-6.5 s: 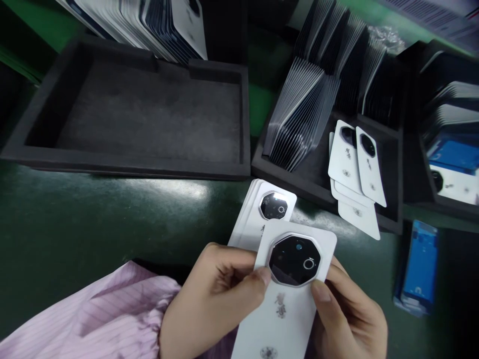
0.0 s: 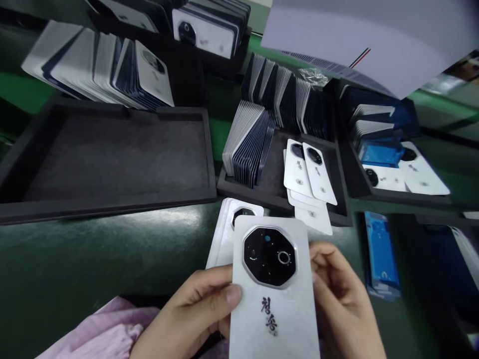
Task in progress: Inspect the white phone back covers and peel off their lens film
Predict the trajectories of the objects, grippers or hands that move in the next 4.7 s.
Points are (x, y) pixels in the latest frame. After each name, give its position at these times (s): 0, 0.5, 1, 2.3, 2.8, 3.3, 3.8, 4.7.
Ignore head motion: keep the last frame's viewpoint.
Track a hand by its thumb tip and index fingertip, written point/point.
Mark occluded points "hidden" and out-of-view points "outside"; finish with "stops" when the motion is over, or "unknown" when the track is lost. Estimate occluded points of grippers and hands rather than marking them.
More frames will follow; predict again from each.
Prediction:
white phone back cover: (272, 310) (262, 301) (256, 284) (265, 299) (262, 295) (325, 212) (315, 175) (315, 175)
white phone back cover: (229, 245) (229, 245) (229, 245) (229, 245) (229, 245) (229, 245) (242, 266) (233, 297)
clear lens film: (329, 259) (315, 256) (301, 254) (274, 258) (271, 257) (325, 178) hidden hidden
left hand: (253, 283)/(265, 281) (252, 275)/(260, 266) (249, 270)/(258, 263) (261, 282)/(272, 294) (260, 283)/(276, 290) (254, 276)/(259, 269) (224, 253)/(231, 237) (239, 269)/(242, 264)
right hand: (303, 261)/(304, 258) (296, 265)/(296, 279) (315, 262)/(316, 271) (285, 265)/(289, 271) (288, 255)/(299, 261) (340, 190)/(340, 184) (280, 224)/(290, 243) (245, 280)/(248, 302)

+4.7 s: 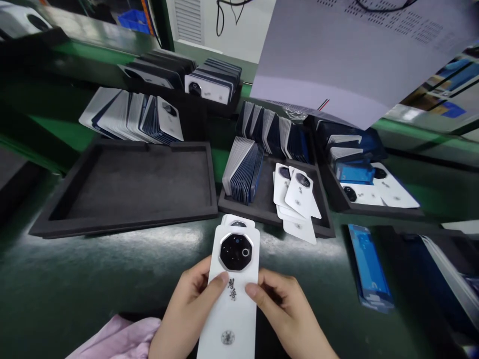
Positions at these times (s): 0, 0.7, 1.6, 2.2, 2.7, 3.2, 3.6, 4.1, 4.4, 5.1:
white phone back cover: (231, 292) (237, 289) (244, 294) (242, 293) (242, 293) (250, 301) (253, 308) (256, 309) (257, 309) (256, 302)
clear lens film: hidden hidden hidden hidden hidden (297, 238) (283, 232) (280, 243) (282, 234) (291, 254)
left hand: (236, 268)/(239, 269) (240, 271)/(241, 285) (242, 271)/(246, 287) (242, 273)/(248, 287) (251, 286)/(249, 291) (244, 279)/(250, 302) (246, 284)/(260, 297) (244, 291)/(257, 290) (243, 291)/(256, 290) (245, 283)/(261, 288)
right hand: (242, 280)/(245, 303) (251, 271)/(262, 255) (237, 333)/(218, 327) (247, 311)/(249, 317) (235, 312)/(239, 318) (293, 263)/(289, 244) (274, 283)/(276, 256) (272, 276)/(278, 259) (269, 275)/(270, 261) (270, 279)/(271, 267)

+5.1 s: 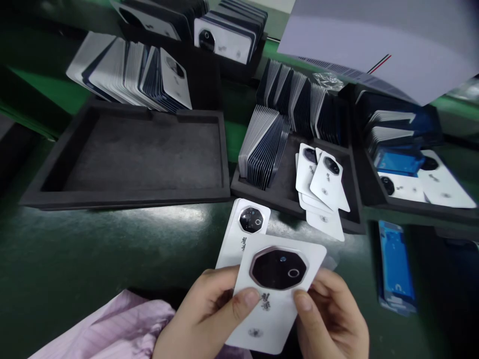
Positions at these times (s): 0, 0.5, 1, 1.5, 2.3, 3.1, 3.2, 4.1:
white phone back cover: (271, 299) (271, 297) (267, 300) (269, 306) (278, 304) (279, 304) (279, 304) (284, 315)
clear lens film: (328, 259) (332, 260) hidden hidden (309, 247) hidden hidden hidden
left hand: (266, 287)/(282, 291) (263, 283)/(279, 281) (263, 277)/(281, 281) (269, 277)/(287, 285) (259, 282)/(276, 275) (257, 288)/(284, 279) (258, 290)/(286, 287) (267, 307)/(298, 300)
right hand: (298, 286)/(297, 270) (299, 291)/(298, 277) (292, 297)/(292, 281) (299, 318)/(292, 280) (308, 281)/(296, 260) (302, 275)/(284, 267) (300, 276)/(284, 267) (311, 291)/(300, 281)

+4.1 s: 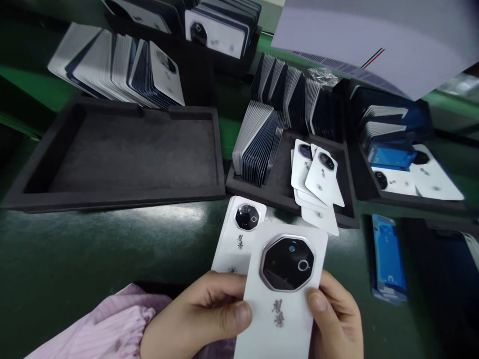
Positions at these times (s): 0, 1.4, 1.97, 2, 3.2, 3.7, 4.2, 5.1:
white phone back cover: (278, 311) (255, 304) (252, 300) (252, 300) (253, 302) (250, 301) (251, 302) (256, 297)
left hand: (260, 304)/(292, 296) (244, 271)/(238, 309) (257, 256)/(260, 265) (257, 259)/(259, 269) (243, 271)/(234, 300) (240, 267)/(228, 303) (240, 272)/(232, 308) (267, 266)/(266, 261)
right hand: (305, 286)/(295, 276) (268, 268)/(261, 268) (272, 269)/(267, 264) (273, 269)/(268, 264) (271, 270)/(270, 267) unknown

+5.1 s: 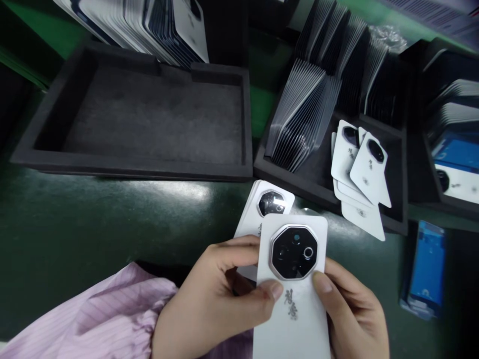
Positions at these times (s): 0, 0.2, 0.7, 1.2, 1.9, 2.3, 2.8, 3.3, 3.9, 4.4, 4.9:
white phone back cover: (291, 302) (290, 302) (288, 300) (288, 302) (313, 327) (309, 322) (301, 295) (304, 295) (280, 286) (287, 299) (287, 295)
clear lens film: (307, 212) (306, 212) hidden hidden hidden hidden hidden hidden (357, 287) (301, 257) (296, 253)
left hand: (316, 273)/(309, 264) (292, 279)/(298, 303) (281, 273)/(292, 296) (290, 282)/(303, 281) (312, 301)/(326, 275) (312, 299)/(324, 279) (291, 294)/(335, 302) (291, 296)/(330, 299) (282, 263)/(289, 246) (295, 280)/(307, 255) (295, 286)/(305, 254)
right hand: (309, 268)/(302, 254) (307, 269)/(299, 260) (305, 265)/(297, 252) (306, 269)/(304, 262) (374, 315)/(352, 271) (366, 296)/(348, 295) (347, 285)/(343, 296) (353, 284)/(345, 297) (393, 273)/(386, 279) (317, 264)/(316, 272) (312, 260)/(312, 268)

